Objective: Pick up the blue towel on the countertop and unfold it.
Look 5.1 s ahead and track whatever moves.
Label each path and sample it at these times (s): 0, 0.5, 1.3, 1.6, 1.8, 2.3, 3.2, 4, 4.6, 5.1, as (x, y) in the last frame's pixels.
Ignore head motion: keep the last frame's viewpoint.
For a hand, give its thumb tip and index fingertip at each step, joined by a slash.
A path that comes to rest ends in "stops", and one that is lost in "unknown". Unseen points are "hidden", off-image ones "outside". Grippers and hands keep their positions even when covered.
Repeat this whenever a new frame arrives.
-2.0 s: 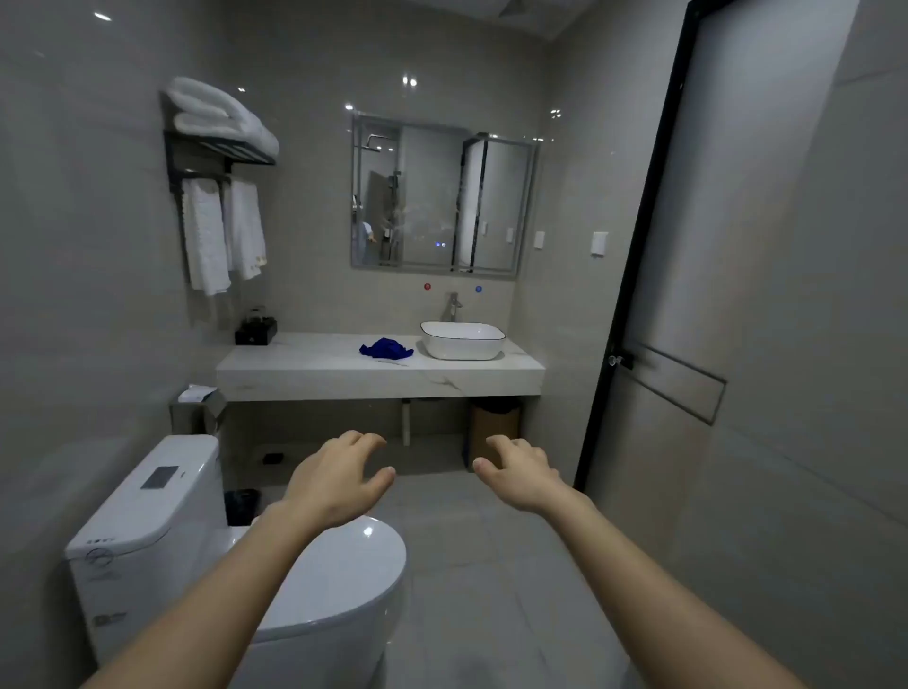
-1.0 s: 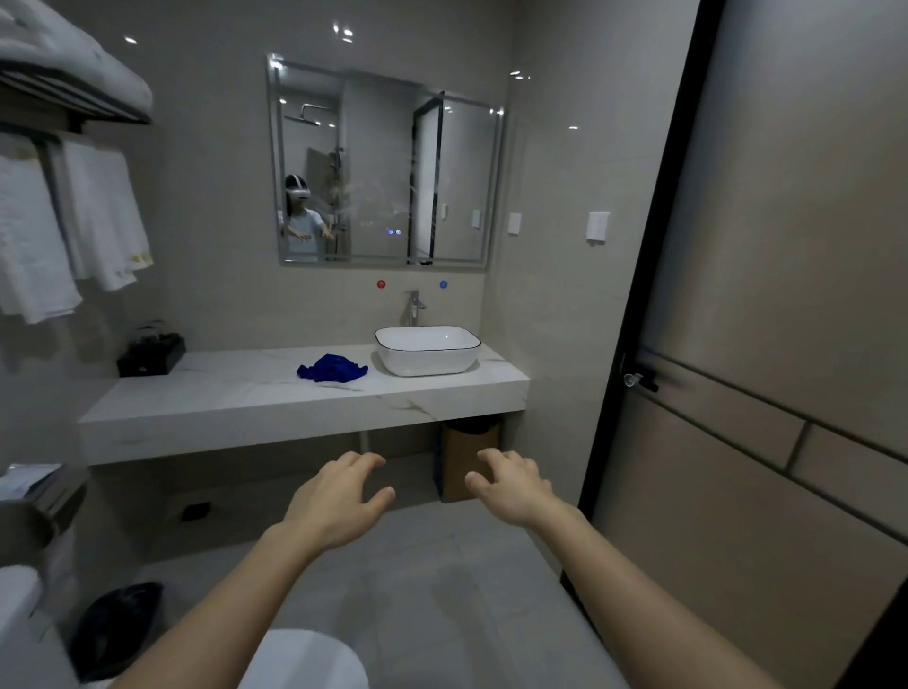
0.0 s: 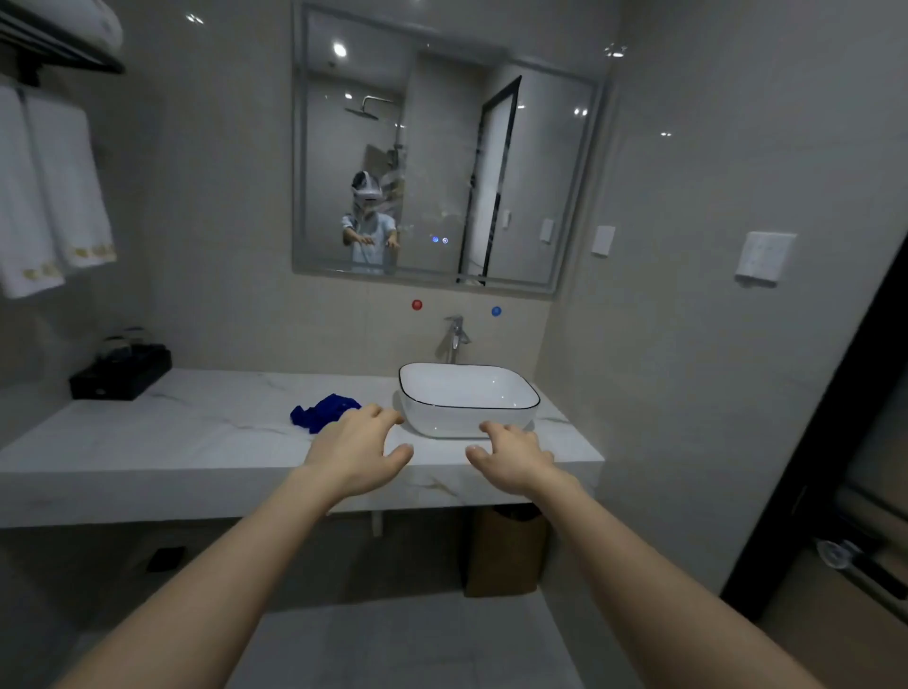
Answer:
blue towel: (325, 413) (325, 413) (325, 413) (325, 413) (325, 413) (325, 413) (326, 394) (321, 374) (327, 347) (328, 362)
left hand: (409, 437)/(403, 408) (423, 393)/(414, 382) (368, 352)/(357, 344) (332, 336)/(324, 330) (329, 343)/(321, 338) (330, 395)/(324, 392) (310, 372)/(315, 370) (298, 354)/(283, 356) (321, 350)/(325, 353) (321, 334)/(325, 339)
right hand: (471, 443)/(482, 422) (477, 393)/(480, 385) (395, 348)/(396, 344) (354, 337)/(358, 334) (344, 345)/(350, 343) (349, 392)/(355, 395) (323, 372)/(328, 376) (335, 340)/(330, 343) (336, 305)/(339, 306) (354, 354)/(348, 369)

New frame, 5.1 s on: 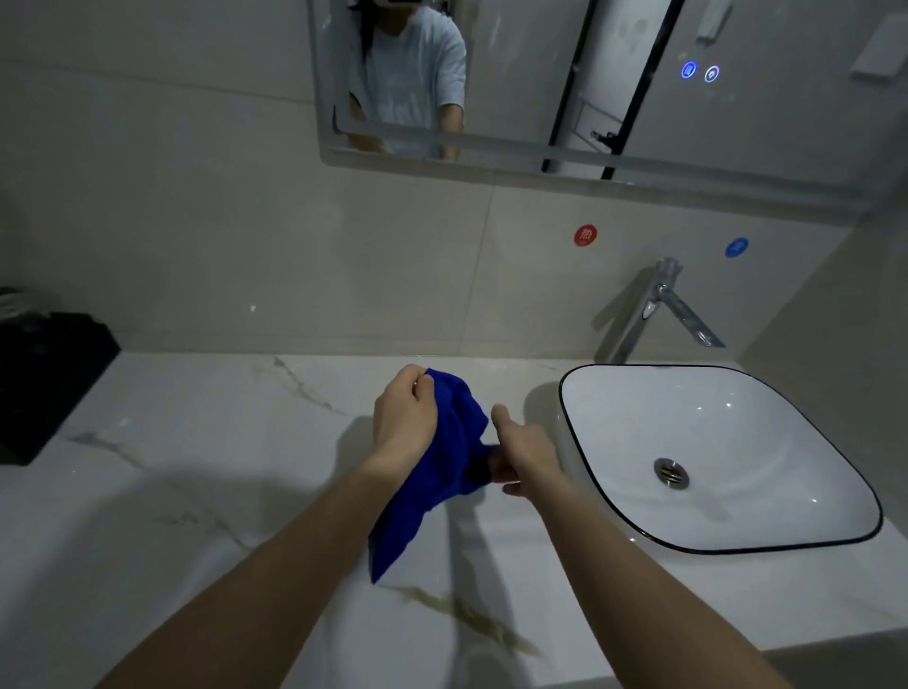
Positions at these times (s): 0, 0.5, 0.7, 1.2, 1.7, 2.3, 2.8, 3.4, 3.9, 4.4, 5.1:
blue towel: (440, 455) (443, 459) (453, 459) (446, 460) (448, 485) (413, 500) (424, 515) (409, 563) (397, 460) (436, 387) (426, 438)
left hand: (417, 374)/(431, 396) (416, 406)/(428, 390) (404, 427)/(401, 466) (387, 406)/(393, 403) (295, 406)/(316, 399) (396, 510)/(385, 550) (326, 472)/(317, 499) (309, 504)/(307, 524) (233, 303)/(248, 323) (264, 252)/(237, 229) (300, 334)/(311, 341)
right hand: (494, 413)/(482, 453) (464, 394)/(455, 392) (473, 380)/(463, 376) (500, 394)/(508, 382) (554, 445)/(557, 425) (469, 411)/(477, 377) (521, 429)/(511, 403) (515, 509)/(511, 509) (578, 354)/(581, 353) (653, 281)/(676, 272) (622, 356)/(601, 327)

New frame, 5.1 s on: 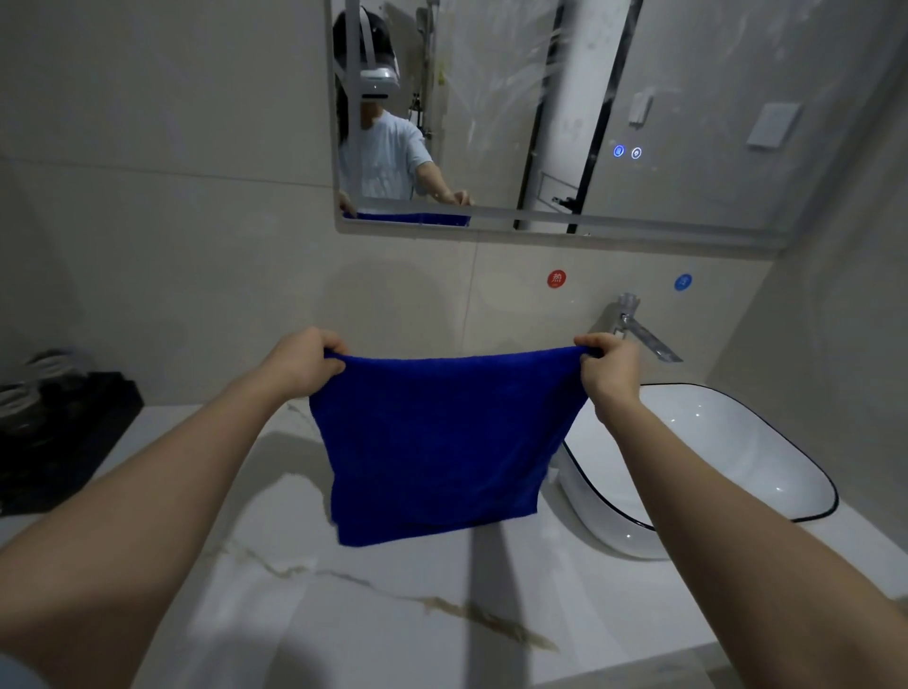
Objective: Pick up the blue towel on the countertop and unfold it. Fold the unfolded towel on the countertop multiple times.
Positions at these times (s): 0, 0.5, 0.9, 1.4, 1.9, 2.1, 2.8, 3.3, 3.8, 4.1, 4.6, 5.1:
blue towel: (443, 440) (439, 434) (444, 435) (446, 423) (460, 361) (459, 354) (445, 473) (443, 491) (438, 512) stops
left hand: (338, 360)/(346, 365) (326, 333)/(330, 348) (343, 353)/(342, 357) (346, 330)/(344, 327) (327, 269)/(337, 264) (325, 265)/(333, 264) (319, 325)/(322, 319) (370, 395)/(366, 378) (353, 561)/(323, 560) (332, 581)/(330, 592) (348, 564)/(337, 555) (336, 556)/(342, 552)
right hand: (594, 361)/(575, 341) (598, 334)/(583, 326) (603, 335)/(591, 331) (601, 333)/(590, 320) (606, 289)/(603, 275) (609, 287)/(602, 276) (601, 349)/(592, 338) (534, 405)/(532, 392) (539, 568)/(550, 566) (549, 585)/(546, 581) (520, 557)/(535, 568) (544, 559)/(546, 560)

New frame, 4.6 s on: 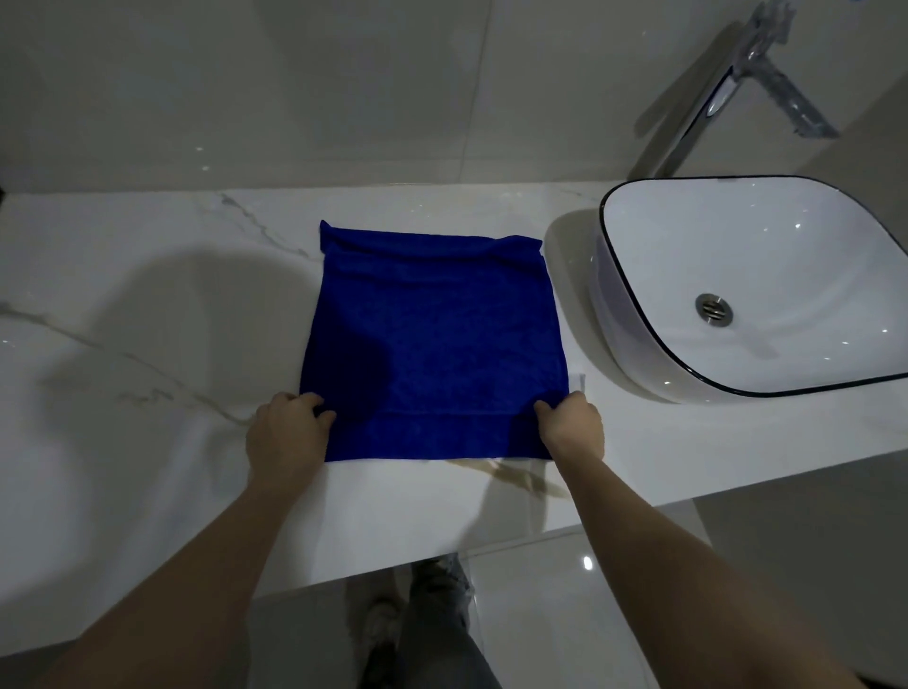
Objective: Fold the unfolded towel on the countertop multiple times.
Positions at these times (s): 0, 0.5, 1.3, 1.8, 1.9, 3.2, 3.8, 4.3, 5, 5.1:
blue towel: (433, 347) (434, 346) (434, 349) (437, 340) (440, 332) (476, 305) (491, 315) (451, 421) (440, 224) (428, 235)
left hand: (327, 410)/(314, 398) (311, 401)/(317, 398) (311, 445)/(315, 450) (303, 415)/(293, 419) (300, 389)/(288, 396) (87, 45)/(130, 21) unknown
right hand: (539, 403)/(554, 412) (567, 405)/(569, 405) (561, 439)/(564, 436) (581, 423)/(590, 421) (587, 402)/(601, 396) (864, 143)/(840, 110) unknown

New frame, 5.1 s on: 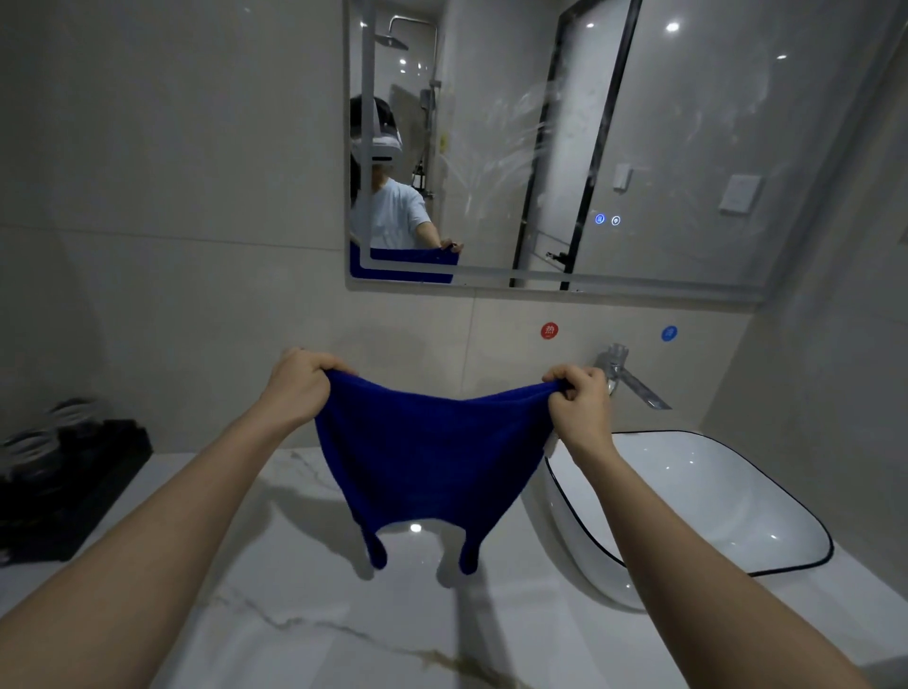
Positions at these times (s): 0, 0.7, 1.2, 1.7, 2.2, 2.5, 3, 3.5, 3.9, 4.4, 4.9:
blue towel: (433, 457) (454, 437) (442, 447) (441, 496) (440, 468) (456, 480) (452, 495) (455, 477) (465, 504) (449, 520) (471, 492)
left hand: (299, 382)/(349, 378) (372, 306)/(414, 296) (461, 289)/(480, 276) (460, 324)/(470, 308) (433, 414)/(449, 394) (448, 425)/(438, 429) (437, 423)/(429, 431) (397, 449)/(387, 457) (440, 479)/(418, 482) (476, 475)/(452, 485) (428, 432)/(410, 420)
right hand: (566, 400)/(541, 383) (549, 314)/(539, 284) (483, 306)/(483, 286) (457, 340)/(461, 330) (474, 350)/(473, 335) (487, 361)/(486, 347) (498, 375)/(495, 363) (496, 375)/(492, 366) (494, 387)/(488, 377) (494, 394)/(486, 384) (514, 383)/(501, 368)

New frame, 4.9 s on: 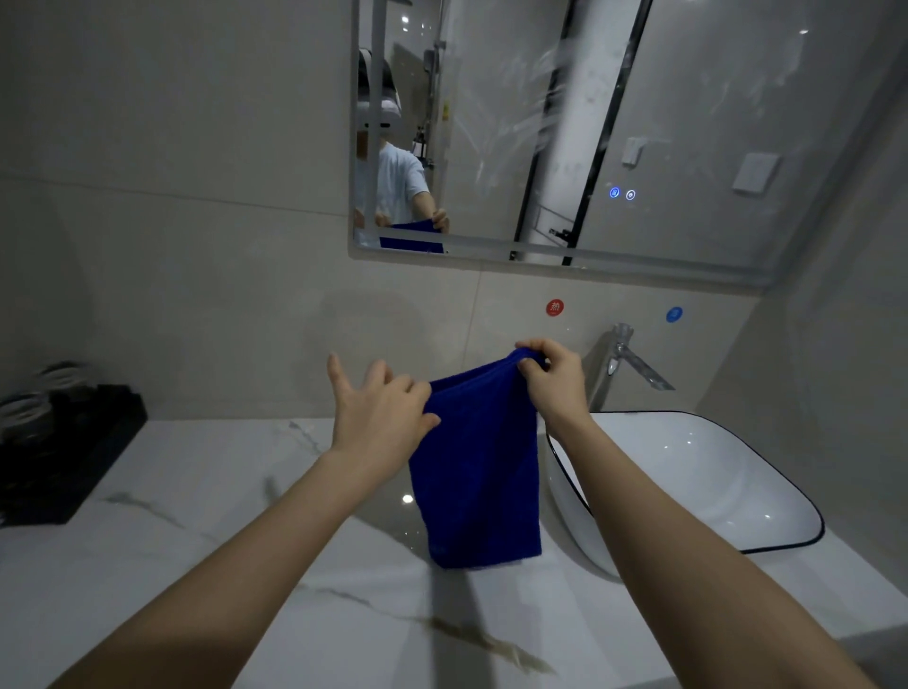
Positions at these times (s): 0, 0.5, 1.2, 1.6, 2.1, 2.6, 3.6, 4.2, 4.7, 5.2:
blue towel: (480, 466) (459, 455) (459, 407) (453, 575) (470, 630) (480, 655) (450, 615) (454, 608) (453, 623) (454, 611)
left hand: (438, 405)/(419, 392) (414, 370)/(404, 369) (414, 364)/(411, 353) (407, 579)/(415, 572) outside (417, 672)/(425, 671) (402, 556)/(402, 560) (407, 553)/(408, 553) (412, 557)/(400, 548) (406, 555)/(404, 556)
right hand: (525, 358)/(513, 342) (521, 349)/(516, 343) (520, 353)/(516, 350) (524, 568)/(520, 565) outside (543, 650)/(541, 653) (475, 547)/(469, 547) (492, 543)/(486, 543) (493, 555)/(484, 555) (494, 551)/(500, 553)

